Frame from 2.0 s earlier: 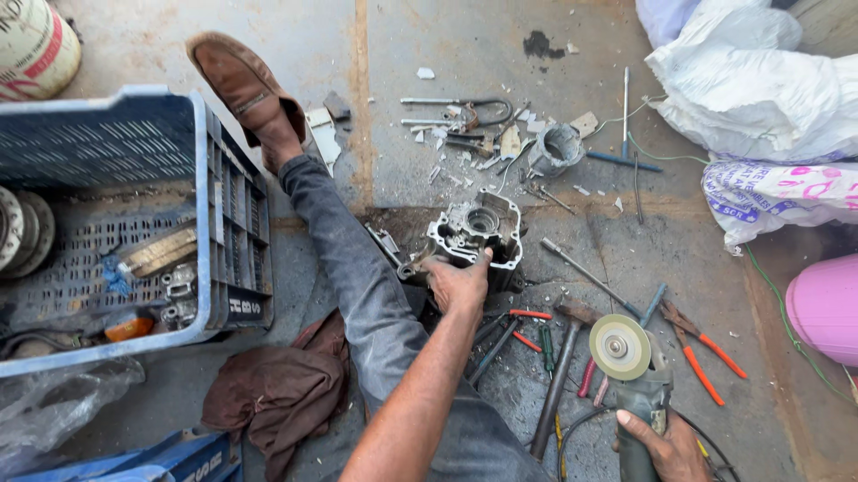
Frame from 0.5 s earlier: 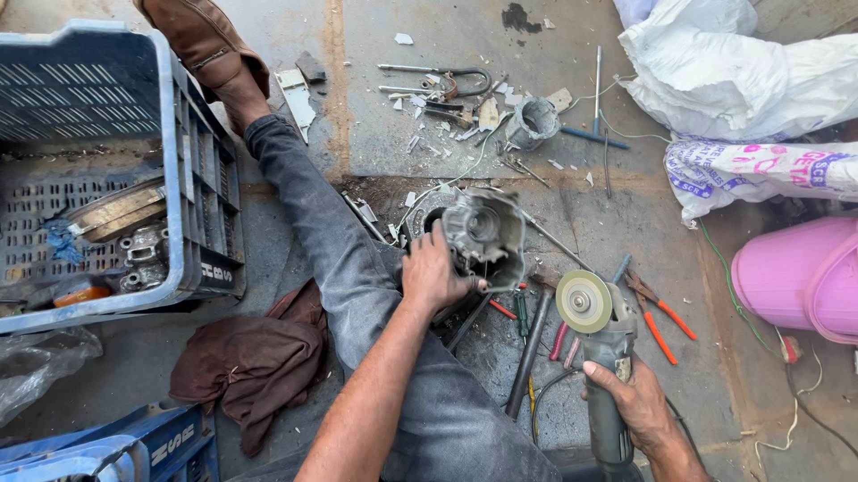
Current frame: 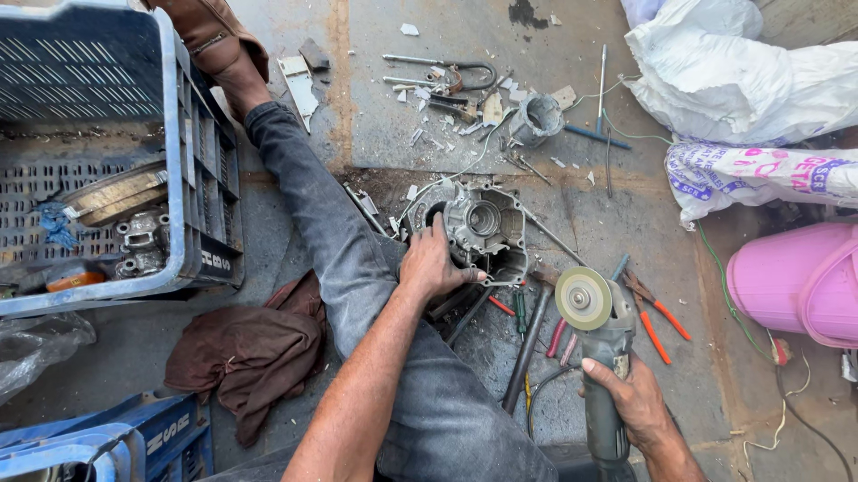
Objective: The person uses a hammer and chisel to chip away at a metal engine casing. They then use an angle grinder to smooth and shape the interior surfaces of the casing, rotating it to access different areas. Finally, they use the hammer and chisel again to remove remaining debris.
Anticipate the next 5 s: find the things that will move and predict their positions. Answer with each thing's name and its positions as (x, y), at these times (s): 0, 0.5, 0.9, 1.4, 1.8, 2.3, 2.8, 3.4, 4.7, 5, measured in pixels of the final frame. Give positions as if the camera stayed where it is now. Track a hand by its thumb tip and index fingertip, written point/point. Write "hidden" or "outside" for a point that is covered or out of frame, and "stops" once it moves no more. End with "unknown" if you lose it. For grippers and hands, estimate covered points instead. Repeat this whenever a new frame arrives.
angle grinder: (605, 356) (604, 355) (581, 335) (561, 297) (556, 287) (555, 285) (555, 282) stops
left hand: (483, 282)/(432, 213) (445, 273)/(435, 250) (461, 298)/(433, 252) (461, 308)/(430, 236) (467, 310)/(432, 236) (469, 308)/(436, 235) (471, 308)/(438, 233) (473, 304)/(439, 231) (463, 269)/(447, 230) (466, 267)/(447, 229)
right hand: (588, 365)/(592, 357) (586, 366)/(591, 359) (556, 336)/(573, 319) (538, 307)/(561, 279) (532, 301)/(559, 274) (531, 299)/(564, 277) (531, 296)/(568, 282) stops

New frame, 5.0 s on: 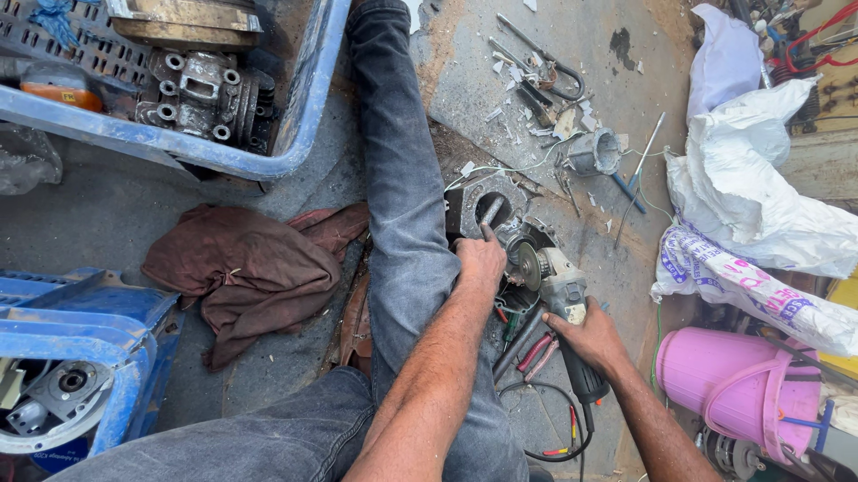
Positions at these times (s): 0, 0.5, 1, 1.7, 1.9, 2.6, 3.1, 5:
angle grinder: (570, 309) (576, 312) (591, 343) (584, 310) (579, 306) (576, 304) (572, 302) (575, 288)
left hand: (487, 265)/(484, 222) (487, 258)/(483, 226) (483, 268)/(474, 234) (492, 283)/(471, 243) (491, 283)/(471, 241) (488, 280)/(470, 237) (485, 278)/(470, 238) unknown
right hand: (548, 318)/(578, 314) (554, 319)/(580, 308) (571, 343)/(592, 318) (562, 318)/(593, 294) (559, 315)/(588, 291) (553, 313)/(583, 294) (552, 312)/(583, 293) (553, 300)/(583, 286)

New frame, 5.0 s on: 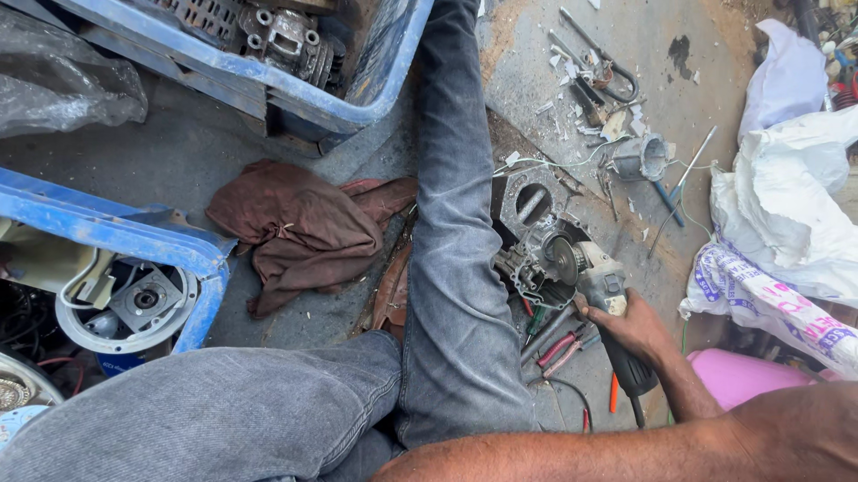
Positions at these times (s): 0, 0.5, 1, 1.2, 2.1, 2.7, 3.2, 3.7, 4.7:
angle grinder: (609, 303) (606, 298) (667, 307) (691, 344) (646, 343) (650, 325) (659, 340) (648, 330) (629, 308)
right hand: (586, 312)/(616, 301) (584, 308)/(615, 301) (651, 320)/(657, 318) (670, 346)/(675, 345) (631, 352)/(640, 341) (633, 332)/(646, 323) (644, 343)/(652, 334) (633, 334)/(642, 320) (615, 308)/(621, 301)

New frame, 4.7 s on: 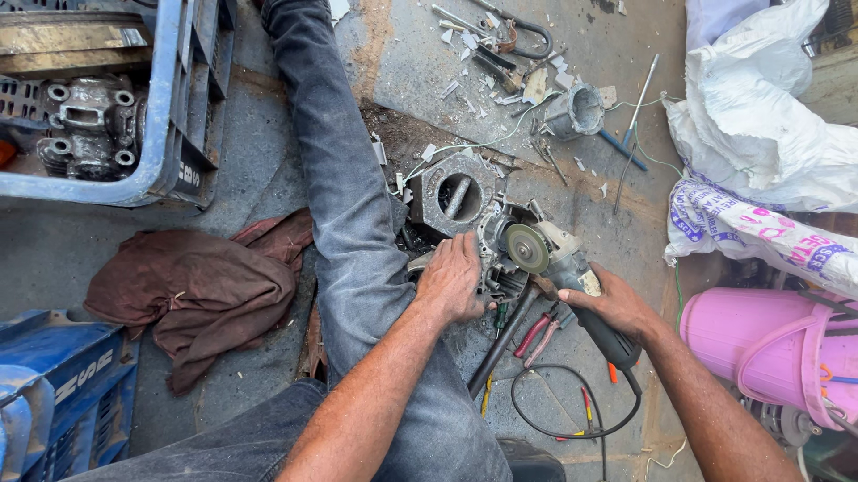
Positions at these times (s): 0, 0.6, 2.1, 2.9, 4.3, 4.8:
angle grinder: (581, 289) (579, 283) (584, 279) (583, 278) (586, 272) (585, 270)
right hand: (562, 295)/(574, 281) (562, 293)/(575, 276) (564, 291)/(578, 271) (565, 291)/(578, 271) (569, 286)/(585, 266) (569, 284)/(584, 265)

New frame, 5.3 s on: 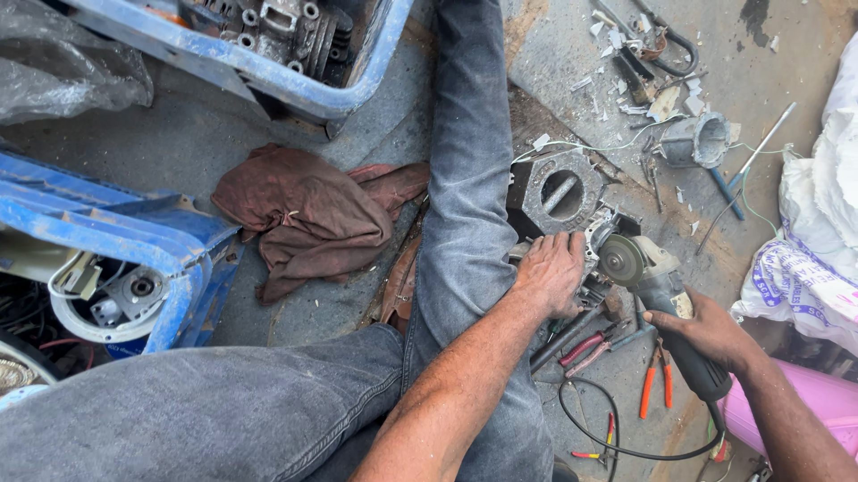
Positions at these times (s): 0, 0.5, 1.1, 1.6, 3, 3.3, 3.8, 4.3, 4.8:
angle grinder: (666, 308) (663, 306) (662, 312) (680, 391) outside outside outside outside outside
metal engine casing: (571, 225) (565, 224) (562, 227) (542, 237) (523, 233) (501, 232) stops
left hand: (574, 312)/(574, 241) (569, 312)/(569, 242) (569, 313)/(568, 245) (528, 279)/(544, 233) (568, 228)/(564, 178) (627, 203)/(626, 151) (676, 146)/(686, 82) (627, 140)/(658, 39) (550, 203)/(579, 103)
right hand: (649, 317)/(662, 302) (643, 315)/(659, 303) (644, 319)/(658, 301) (700, 388)/(666, 388) outside outside outside outside outside

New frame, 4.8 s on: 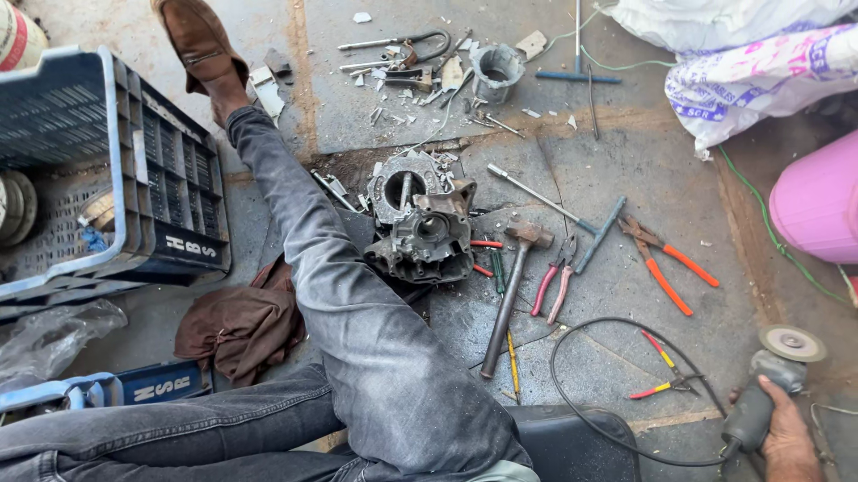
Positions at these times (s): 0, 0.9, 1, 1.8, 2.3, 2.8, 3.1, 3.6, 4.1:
angle grinder: (767, 388) (688, 319) (682, 318) (673, 333) (625, 314) (608, 290) (608, 293) (603, 285) (573, 256)
left hand: (193, 217)/(164, 161) (420, 255)/(408, 232) (423, 257)/(408, 231) (453, 238)/(460, 204) (471, 257)/(459, 222) (583, 379)/(574, 343) (578, 380)/(557, 344) (581, 376)/(562, 346) (434, 240)/(377, 182)
right hand: (750, 350)/(735, 355) (673, 328)/(678, 314) (667, 328)/(672, 315) (658, 346)/(662, 338) (610, 323)/(618, 312) (641, 293)/(603, 274) (661, 287)/(599, 275) (654, 279)/(595, 269) (557, 261)/(566, 242)

